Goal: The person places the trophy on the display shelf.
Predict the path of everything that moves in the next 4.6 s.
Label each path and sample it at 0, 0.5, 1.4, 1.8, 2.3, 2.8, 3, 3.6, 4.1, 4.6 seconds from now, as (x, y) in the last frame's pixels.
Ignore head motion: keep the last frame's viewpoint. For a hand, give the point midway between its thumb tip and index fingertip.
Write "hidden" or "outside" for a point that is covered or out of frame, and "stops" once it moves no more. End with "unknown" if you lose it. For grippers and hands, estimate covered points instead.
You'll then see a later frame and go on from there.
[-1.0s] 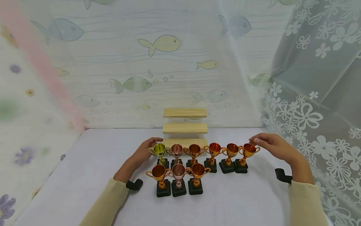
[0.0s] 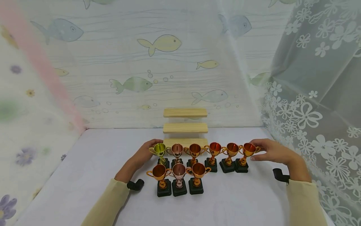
orange-gold trophy with black base: (245, 157) (246, 157) (255, 145) (260, 138) (257, 131) (263, 124) (260, 116) (241, 90) (222, 86) (203, 82)
right hand: (246, 154) (243, 156) (253, 145) (257, 138) (254, 132) (260, 124) (258, 116) (239, 89) (220, 85) (202, 80)

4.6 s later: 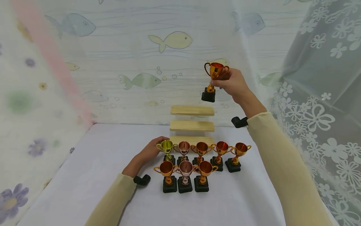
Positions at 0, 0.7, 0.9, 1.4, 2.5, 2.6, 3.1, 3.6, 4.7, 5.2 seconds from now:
orange-gold trophy with black base: (213, 81) (193, 86) (189, 88) (182, 95) stops
right hand: (211, 79) (191, 86) (187, 88) (180, 95) (178, 97) (178, 97) (179, 98) (186, 99) (205, 113) (221, 124)

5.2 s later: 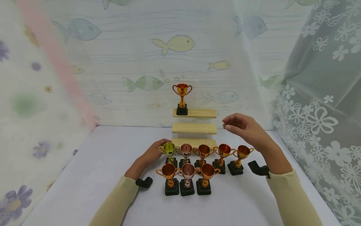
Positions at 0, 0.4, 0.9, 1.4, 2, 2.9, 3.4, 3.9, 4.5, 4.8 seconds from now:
orange-gold trophy with black base: (240, 159) (240, 159) (240, 159) (240, 159) (240, 159) (244, 161) (244, 159) (244, 155) (244, 140) (247, 134)
right hand: (223, 126) (233, 133) (238, 141) (238, 150) (235, 159) (236, 159) (238, 156) (240, 151) (239, 140) (239, 133)

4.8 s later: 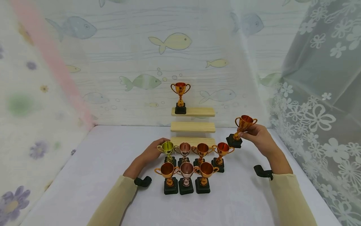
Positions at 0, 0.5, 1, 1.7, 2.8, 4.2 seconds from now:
orange-gold trophy with black base: (240, 131) (230, 118) (221, 105) (209, 96) (197, 98) (195, 98)
right hand: (237, 132) (228, 120) (218, 107) (207, 98) (195, 99) (200, 98)

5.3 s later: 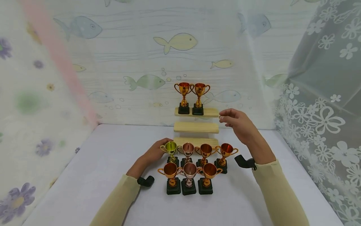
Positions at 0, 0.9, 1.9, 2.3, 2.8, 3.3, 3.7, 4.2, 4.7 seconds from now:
red-orange trophy with black base: (224, 158) (224, 158) (224, 158) (224, 158) (224, 156) (225, 149) (225, 142) (225, 132) (230, 121)
right hand: (218, 117) (222, 146) (222, 158) (221, 161) (221, 158) (222, 151) (222, 143) (221, 133) (225, 121)

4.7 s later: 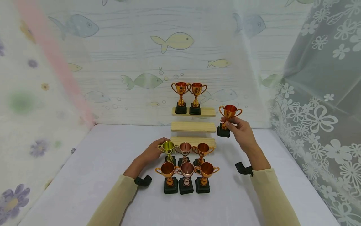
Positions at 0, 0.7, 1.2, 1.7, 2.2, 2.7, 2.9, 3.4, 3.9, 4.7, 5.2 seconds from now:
red-orange trophy with black base: (227, 121) (224, 111) (216, 102) (214, 101) (212, 99) stops
right hand: (223, 120) (221, 111) (213, 103) (211, 101) (209, 101) (208, 100) (209, 100) (215, 103) (216, 115) (209, 133) (205, 152)

